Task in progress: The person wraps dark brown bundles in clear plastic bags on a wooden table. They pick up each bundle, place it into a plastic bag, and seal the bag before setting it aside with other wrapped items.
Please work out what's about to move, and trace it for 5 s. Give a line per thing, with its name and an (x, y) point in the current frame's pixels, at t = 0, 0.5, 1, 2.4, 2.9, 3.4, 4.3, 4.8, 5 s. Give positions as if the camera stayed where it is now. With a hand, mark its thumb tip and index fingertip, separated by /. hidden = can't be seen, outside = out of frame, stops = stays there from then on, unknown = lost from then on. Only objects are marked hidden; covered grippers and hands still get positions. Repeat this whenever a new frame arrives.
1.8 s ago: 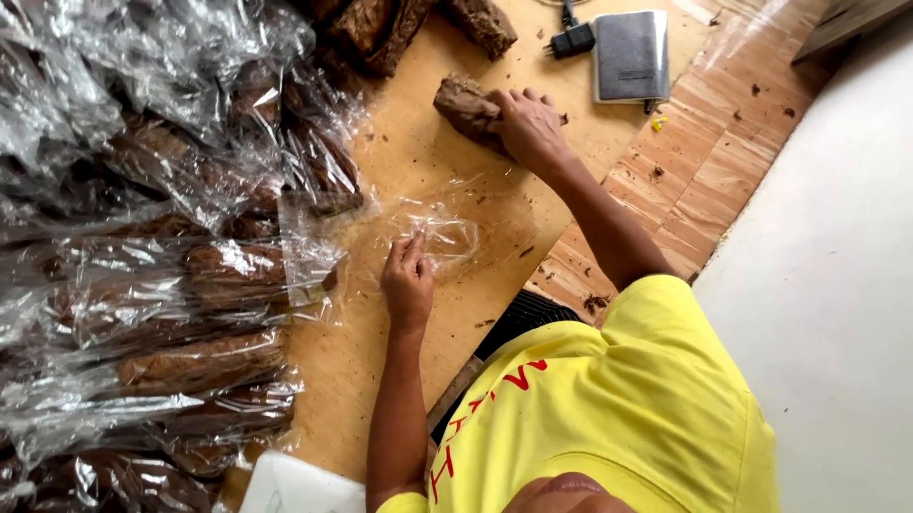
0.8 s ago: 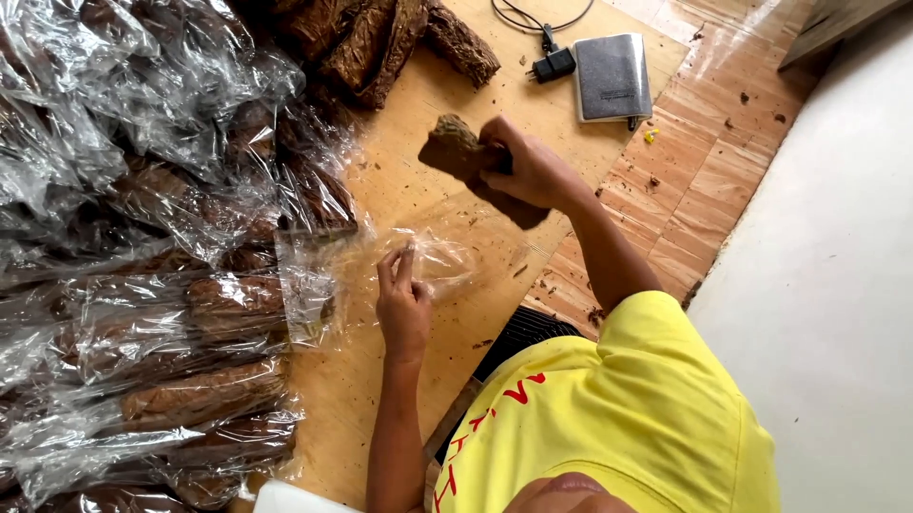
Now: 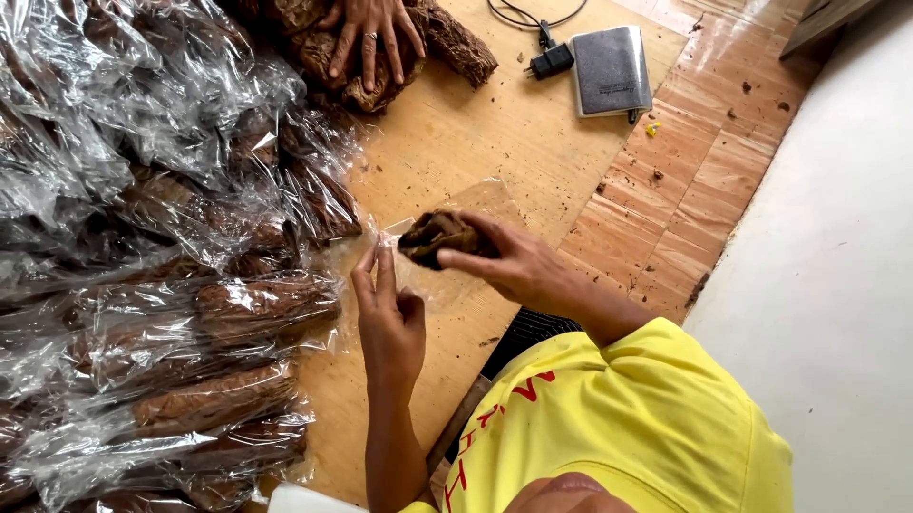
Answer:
dark brown leaf bundle: (445, 242) (438, 277) (462, 281) (478, 269) (467, 276) (462, 262) (448, 271) (456, 256) (448, 270)
clear plastic bag: (359, 264) (365, 262) (369, 229) (386, 217) (405, 236) (423, 244) (484, 279) (489, 267) (480, 275)
left hand: (406, 294)/(386, 241) (412, 302)/(393, 246) (421, 286)/(430, 238) (440, 277)/(448, 238) (458, 293)/(483, 251) (488, 301)/(514, 261) (408, 290)/(337, 250) (385, 278)/(337, 248) (398, 284)/(348, 239)
right hand: (477, 263)/(444, 262) (469, 299)/(434, 296) (477, 302)/(435, 292) (470, 260)/(444, 232) (474, 273)/(461, 262) (435, 276)/(419, 248) (437, 279)/(417, 237) (455, 260)/(451, 212) (442, 282)/(429, 234)

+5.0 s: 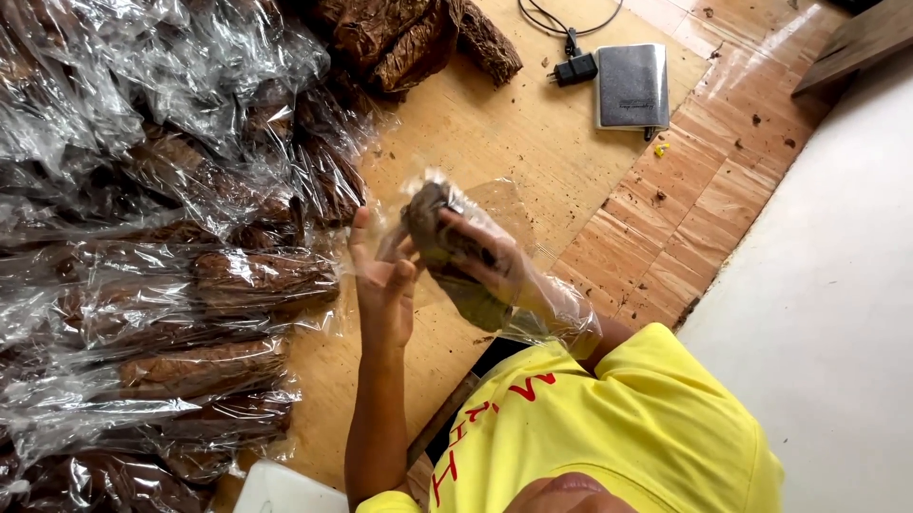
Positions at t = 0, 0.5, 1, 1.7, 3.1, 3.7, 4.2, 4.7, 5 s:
dark brown leaf bundle: (456, 256) (441, 274) (421, 264) (398, 263) (409, 244) (398, 248) (327, 265) (246, 301) (385, 257)
clear plastic bag: (488, 265) (472, 277) (457, 267) (424, 255) (433, 245) (424, 247) (347, 253) (266, 282) (394, 257)
left hand: (407, 264)/(360, 215) (431, 257)/(422, 235) (398, 249)/(382, 238) (362, 257)/(348, 248) (434, 257)/(428, 242) (448, 258)/(430, 241) (383, 261)/(360, 253) (325, 270)/(282, 267) (439, 282)/(413, 257)
right hand: (449, 268)/(442, 219) (435, 275)/(414, 236) (448, 297)/(430, 256) (439, 288)/(437, 250) (444, 277)/(444, 244) (439, 274)/(445, 251) (470, 291)/(464, 198) (499, 249)/(514, 163) (470, 325)/(493, 206)

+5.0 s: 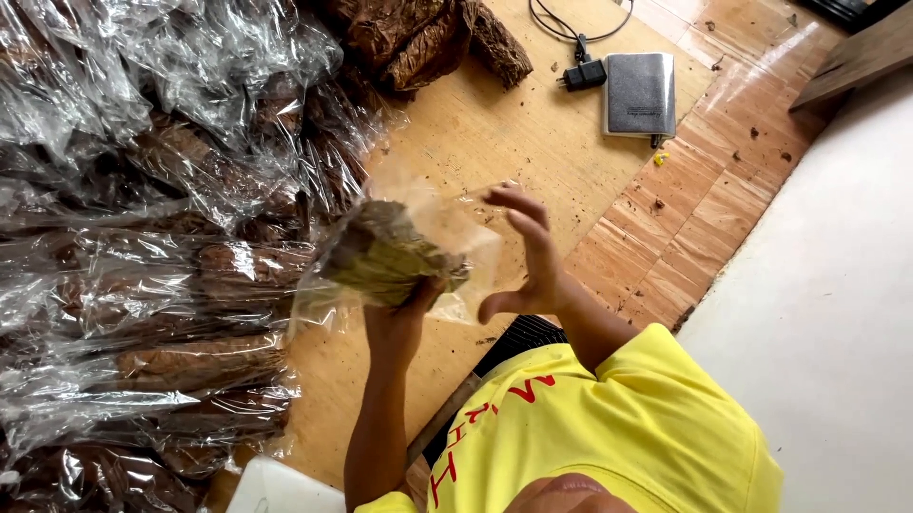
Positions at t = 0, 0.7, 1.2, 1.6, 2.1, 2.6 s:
dark brown leaf bundle: (388, 256) (306, 239) (331, 366) (427, 377) (459, 429) (297, 374)
clear plastic bag: (397, 256) (322, 244) (355, 348) (436, 372) (461, 429) (314, 369)
left hand: (441, 283)/(415, 257) (356, 254)/(354, 250) (294, 364)/(265, 366) (395, 434)/(331, 407) (485, 422)/(464, 391) (321, 367)/(294, 355)
right hand: (473, 327)/(501, 208) (437, 308)/(431, 304) (470, 311)/(448, 306) (494, 356)/(490, 364) (476, 464)/(467, 485) (472, 358)/(455, 353)

